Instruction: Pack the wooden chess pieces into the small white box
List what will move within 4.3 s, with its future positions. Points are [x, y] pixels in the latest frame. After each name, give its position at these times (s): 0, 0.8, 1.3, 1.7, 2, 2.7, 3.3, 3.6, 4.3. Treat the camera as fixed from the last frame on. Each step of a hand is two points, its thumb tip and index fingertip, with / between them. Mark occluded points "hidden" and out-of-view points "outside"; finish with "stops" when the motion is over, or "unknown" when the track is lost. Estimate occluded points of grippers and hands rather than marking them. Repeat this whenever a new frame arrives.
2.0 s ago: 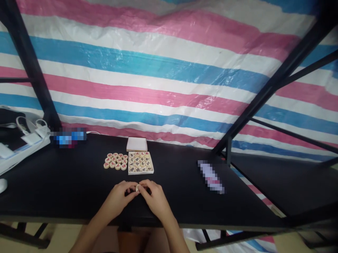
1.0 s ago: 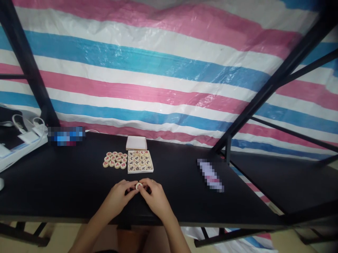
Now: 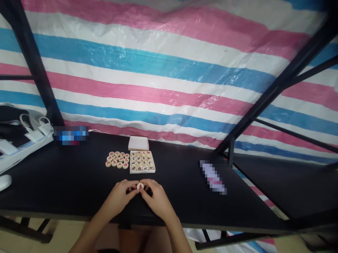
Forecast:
round wooden chess piece with red character: [140, 187] [140, 186] [138, 188] [142, 188] [140, 188] [136, 154] [134, 153] stops
round wooden chess piece with red character: [108, 164] [108, 164] [108, 164] [108, 164] [108, 164] [108, 164] [108, 164] [108, 164] [115, 178]
left hand: [139, 189]/[143, 184] [139, 188]/[143, 182] [133, 190]/[137, 191] [140, 188]/[142, 187] [139, 189]/[142, 186] [133, 187]/[139, 187] [133, 187]/[139, 187] [122, 173]/[125, 171] [116, 179]/[119, 175]
right hand: [142, 188]/[138, 185] [144, 186]/[139, 182] [138, 193]/[137, 188] [145, 189]/[140, 185] [142, 191]/[139, 190] [137, 157]/[136, 155] [137, 158]/[135, 155] [155, 173]/[154, 167] [155, 178]/[154, 168]

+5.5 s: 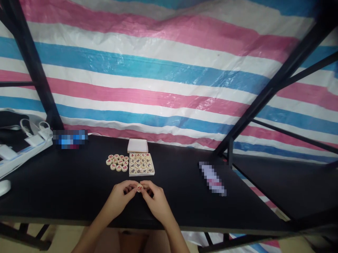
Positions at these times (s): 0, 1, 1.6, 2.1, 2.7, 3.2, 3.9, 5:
round wooden chess piece with red character: [139, 188] [141, 188] [141, 187] [140, 186] [139, 188] [139, 187] [149, 156] [148, 160]
round wooden chess piece with red character: [113, 167] [113, 167] [113, 167] [113, 167] [113, 167] [113, 167] [113, 167] [122, 183]
left hand: [138, 187]/[141, 187] [140, 191]/[144, 186] [139, 191]/[143, 184] [138, 189]/[142, 186] [137, 191]/[139, 183] [138, 191]/[140, 185] [135, 189]/[141, 181] [122, 185]/[124, 184]
right hand: [141, 188]/[139, 184] [143, 187]/[140, 186] [143, 188]/[139, 185] [143, 189]/[140, 184] [143, 193]/[140, 186] [143, 190]/[139, 187] [151, 158]/[148, 159] [143, 185]/[139, 185]

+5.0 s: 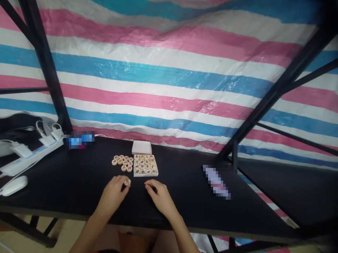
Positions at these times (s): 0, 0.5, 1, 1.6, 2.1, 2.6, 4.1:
round wooden chess piece with red character: [127, 182] [142, 187] [142, 188] [144, 187] [145, 187] [144, 188] hidden
left hand: [127, 184]/[129, 183] [144, 191]/[147, 184] [145, 192]/[148, 186] [145, 190]/[148, 183] [145, 191]/[148, 184] [145, 190]/[148, 182] [148, 158]/[146, 159]
right hand: [148, 184]/[144, 185] [145, 186]/[141, 186] [146, 185]/[143, 188] [146, 185]/[143, 184] [146, 185]/[143, 185] [147, 186]/[143, 185] [154, 182]/[150, 176]

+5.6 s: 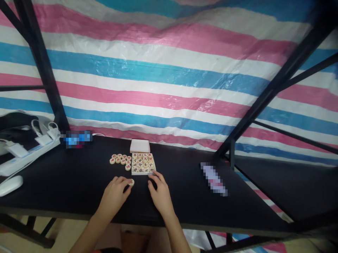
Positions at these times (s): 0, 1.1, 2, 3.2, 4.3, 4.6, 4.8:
round wooden chess piece with red character: [131, 182] [139, 187] [139, 189] [140, 189] hidden hidden [140, 159]
left hand: [129, 185]/[133, 183] [141, 190]/[144, 189] [139, 191]/[141, 190] [138, 191]/[142, 188] [141, 157]/[140, 159] [141, 163]/[140, 167] [129, 159]/[131, 160]
right hand: [151, 182]/[148, 177] [142, 187]/[139, 187] [143, 188]/[140, 187] [142, 189]/[143, 191] [147, 186]/[143, 187] stops

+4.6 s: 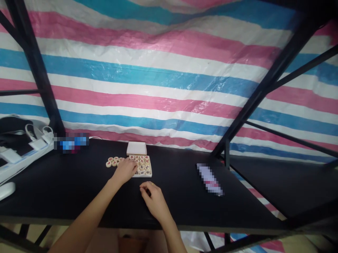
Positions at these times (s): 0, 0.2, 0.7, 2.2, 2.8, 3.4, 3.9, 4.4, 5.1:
round wooden chess piece with red character: [108, 164] [107, 167] [104, 172] [135, 189] [137, 190] [135, 191] [135, 190] [135, 189] [137, 195]
left hand: [138, 165]/[137, 170] [125, 161]/[127, 162] [106, 175]/[108, 174] [136, 191]/[138, 187] [136, 188]/[138, 191] [136, 193]/[135, 195] [136, 192]/[137, 184] [135, 192]/[137, 190] [137, 194]/[137, 197]
right hand: [143, 188]/[139, 189] [143, 189]/[139, 190] [142, 188]/[139, 189] [138, 192]/[136, 186] [141, 192]/[137, 191] [137, 193]/[135, 190] [139, 194]/[137, 185] [138, 193]/[134, 192] [141, 193]/[134, 191]

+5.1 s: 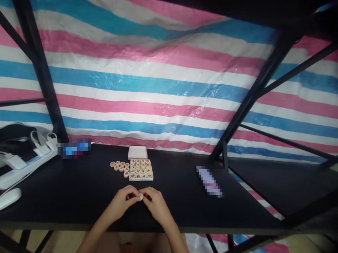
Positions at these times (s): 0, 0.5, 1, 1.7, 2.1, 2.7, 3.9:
round wooden chess piece with red character: [140, 197] [138, 193] [139, 196] [132, 165] stops
round wooden chess piece with red character: [112, 164] [112, 164] [112, 164] [112, 164] [109, 167] [105, 172] [142, 189]
left hand: [140, 196]/[140, 199] [139, 195]/[140, 194] [139, 196]/[138, 195] [133, 165]/[135, 169] [129, 163]/[132, 160] [104, 175]/[106, 177] [141, 190]/[146, 185]
right hand: [144, 196]/[137, 194] [142, 195]/[137, 194] [140, 195]/[137, 195] [146, 190]/[142, 189] [146, 190]/[142, 189] [145, 191]/[141, 191] [146, 187]/[140, 186]

